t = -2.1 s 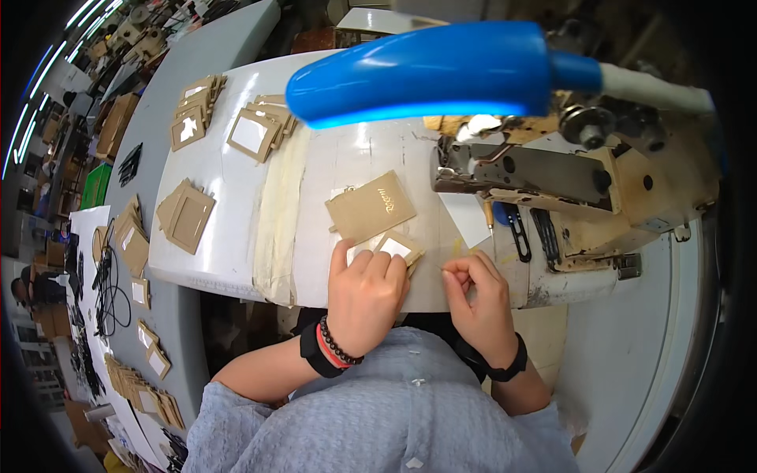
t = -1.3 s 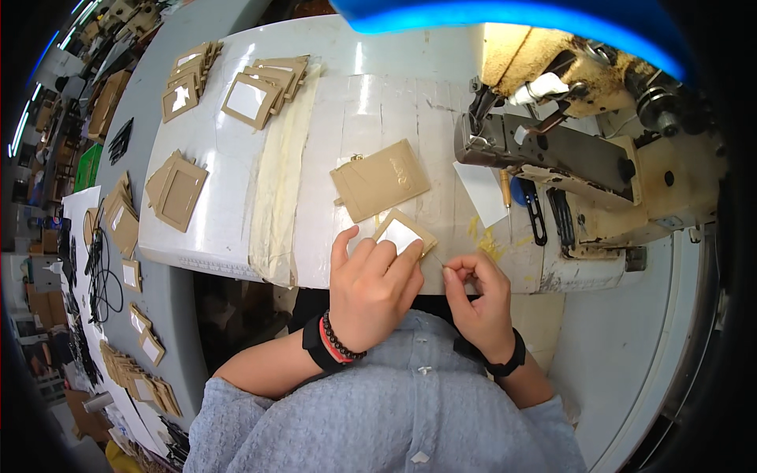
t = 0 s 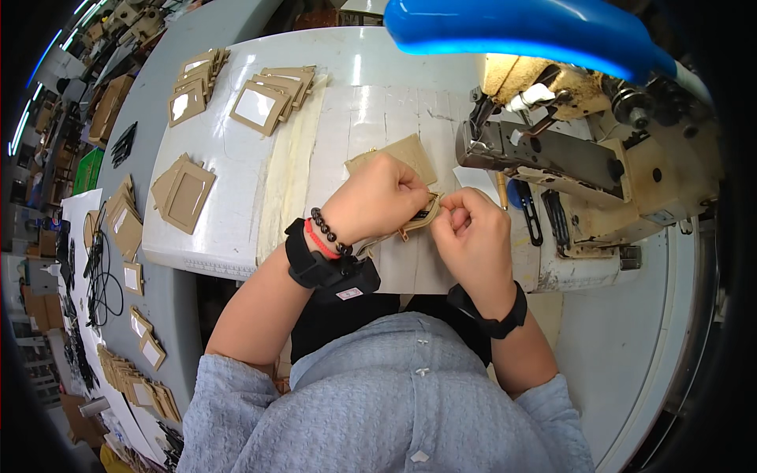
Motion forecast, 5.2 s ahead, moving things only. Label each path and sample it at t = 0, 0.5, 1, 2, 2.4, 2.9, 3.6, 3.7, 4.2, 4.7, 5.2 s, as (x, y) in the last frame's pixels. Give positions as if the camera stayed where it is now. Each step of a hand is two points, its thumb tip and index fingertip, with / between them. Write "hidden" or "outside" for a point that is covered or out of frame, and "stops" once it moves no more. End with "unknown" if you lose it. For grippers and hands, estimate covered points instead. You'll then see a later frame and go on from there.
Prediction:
tan card holder with clear window: (405, 225) (404, 214) (404, 213) (404, 216) (426, 202) (418, 218) (425, 220) (425, 221) (425, 220) (428, 219) (426, 267)
sewing needle with thread: hidden hidden hidden hidden hidden hidden hidden hidden hidden (466, 241) (440, 256)
left hand: (417, 195)/(415, 201) (421, 187)/(417, 195) (420, 187)/(416, 192) (420, 188)/(416, 194) (420, 202)/(414, 201) (437, 251)/(441, 238) (443, 260)/(451, 241) (444, 258)/(452, 240) (448, 262)/(455, 242) (433, 257)/(448, 243) (404, 265)/(416, 262)
right hand: (445, 214)/(447, 211) (444, 206)/(447, 205) (445, 205)/(448, 203) (444, 204)/(447, 203) (444, 211)/(447, 207) (455, 245)/(462, 240) (462, 251)/(467, 244) (462, 253)/(468, 244) (465, 250)/(472, 244) (458, 252)/(480, 232) (440, 265)/(439, 263)

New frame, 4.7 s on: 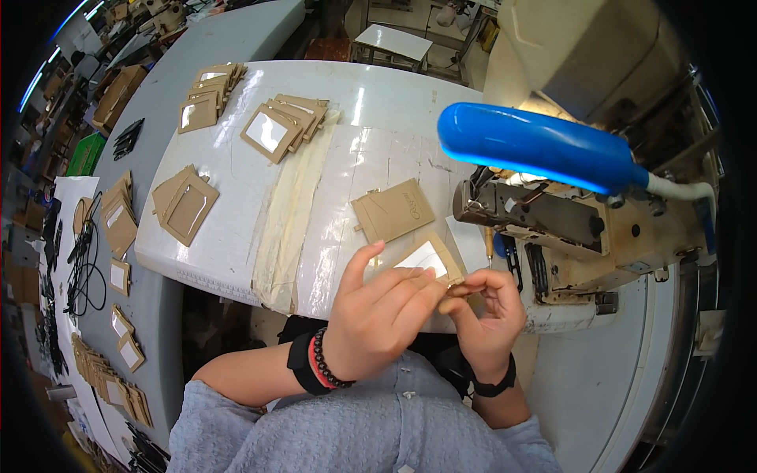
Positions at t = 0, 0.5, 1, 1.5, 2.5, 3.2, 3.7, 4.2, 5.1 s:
tan card holder with clear window: (422, 264) (416, 307) (396, 290) (394, 295) (387, 298) (387, 300) (398, 316) (401, 311) (386, 290)
sewing needle with thread: (454, 286) (428, 298) (454, 314) (483, 320) hidden hidden hidden hidden hidden
left hand: (423, 298)/(439, 287) (395, 303)/(407, 302) (402, 315)/(405, 313) (392, 329)/(396, 329) (390, 334)/(394, 332) (392, 330)/(398, 325) (396, 310)/(401, 307) (401, 309)/(400, 303) (383, 329)/(397, 315)
right hand: (446, 295)/(468, 279) (428, 306)/(427, 304) (489, 271)/(487, 280) (555, 274)/(546, 275) (426, 334)/(421, 328) (427, 334)/(420, 326) (422, 308)/(418, 304) (428, 309)/(426, 283) (453, 348)/(460, 341)

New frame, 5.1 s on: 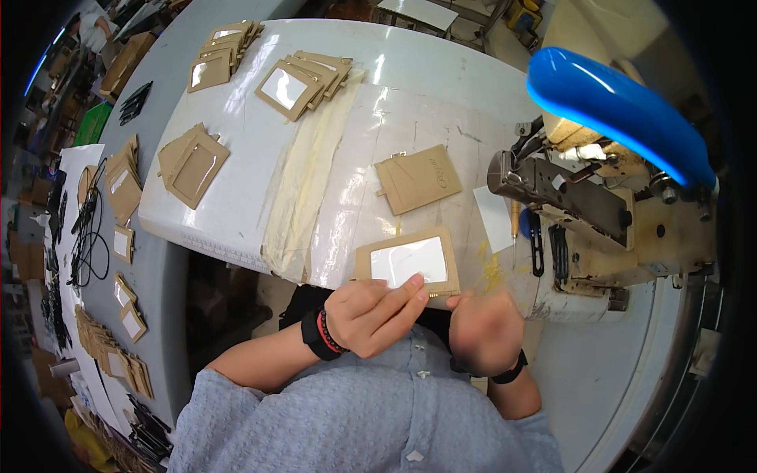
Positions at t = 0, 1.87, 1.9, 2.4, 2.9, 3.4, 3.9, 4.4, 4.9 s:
tan card holder with clear window: (407, 263) (404, 250) (401, 251) (394, 255) (393, 253) (394, 253) (417, 256) stops
sewing needle with thread: hidden (469, 319) (469, 320) (466, 326) (464, 330) (462, 328) (433, 272) (434, 260) (435, 258)
left hand: (400, 305)/(416, 290) (407, 274)/(417, 262) (407, 275)/(417, 264) (406, 280)/(417, 273) (407, 282)/(417, 273) (408, 277)/(417, 269) (416, 256)/(415, 244) stops
right hand: (474, 330)/(482, 324) (494, 316)/(496, 313) (493, 316)/(495, 314) (479, 326)/(483, 325) (471, 334)/(474, 334) (473, 331)/(474, 328) (436, 280)/(444, 280) (435, 264)/(441, 271) (438, 263)/(443, 268)

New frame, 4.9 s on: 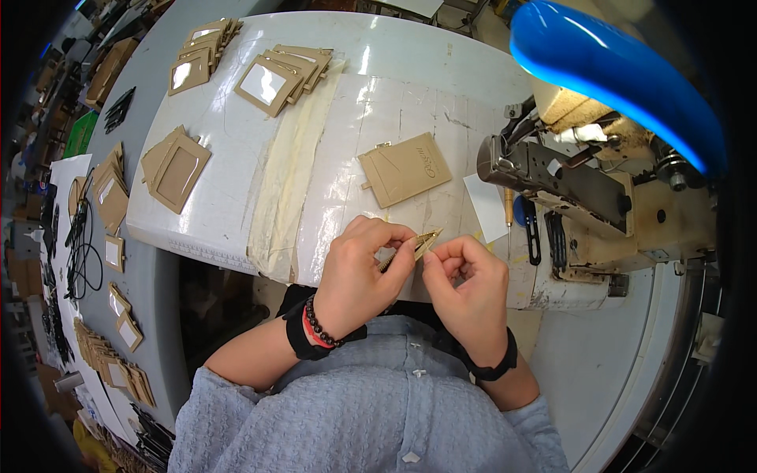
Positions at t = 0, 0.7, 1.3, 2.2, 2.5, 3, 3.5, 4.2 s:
sewing needle with thread: (426, 251) (425, 251) (428, 251) hidden hidden hidden hidden (436, 266)
left hand: (409, 247)/(408, 236) (411, 247)/(406, 237) (411, 249)/(409, 238) (415, 299)/(429, 282) (416, 304)/(430, 287) (412, 263)/(414, 251) (411, 240)/(409, 229) (411, 271)/(423, 257)
right hand: (429, 256)/(435, 261) (428, 256)/(435, 263) (432, 256)/(440, 263) (442, 286)/(453, 285) (438, 291)/(449, 288) (432, 268)/(435, 268) (429, 249)/(437, 252) (436, 275)/(441, 271)

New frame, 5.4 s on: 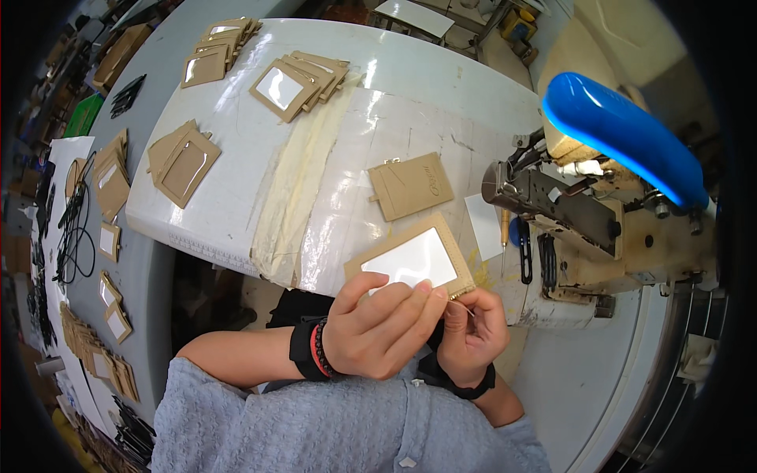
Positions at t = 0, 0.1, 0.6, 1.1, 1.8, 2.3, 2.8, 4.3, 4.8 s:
sewing needle with thread: (459, 304) (458, 311) (465, 308) (426, 274) hidden hidden hidden hidden hidden
left hand: (424, 313)/(436, 291) (424, 314)/(437, 291) (426, 314)/(439, 293) (412, 270)/(415, 258) (411, 261)/(410, 250) (412, 261)/(411, 251) (412, 262)/(411, 253) (421, 305)/(429, 286) (411, 293)/(429, 278)
right hand: (445, 301)/(453, 295) (446, 302)/(454, 296) (447, 304)/(455, 295) (429, 283)/(430, 281) (430, 272)/(433, 276) (429, 271)/(432, 272) (431, 271)/(434, 273) (440, 301)/(446, 288) (439, 303)/(455, 290)

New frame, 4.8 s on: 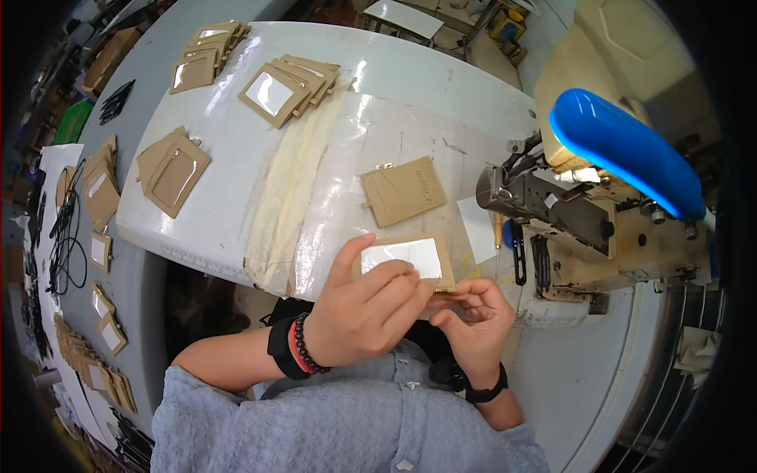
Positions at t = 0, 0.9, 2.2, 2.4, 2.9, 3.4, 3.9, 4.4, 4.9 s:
tan card holder with clear window: (402, 261) (381, 267) (413, 287) (426, 304) (420, 305) (423, 313) (411, 327) (384, 291) (384, 290)
left hand: (407, 300)/(424, 285) (371, 286)/(396, 283) (396, 301)/(418, 306) (398, 297)/(423, 300) (417, 296)/(428, 296) (419, 301)/(426, 305) (394, 315)/(406, 321) (372, 324)/(381, 315) (366, 321)/(379, 315)

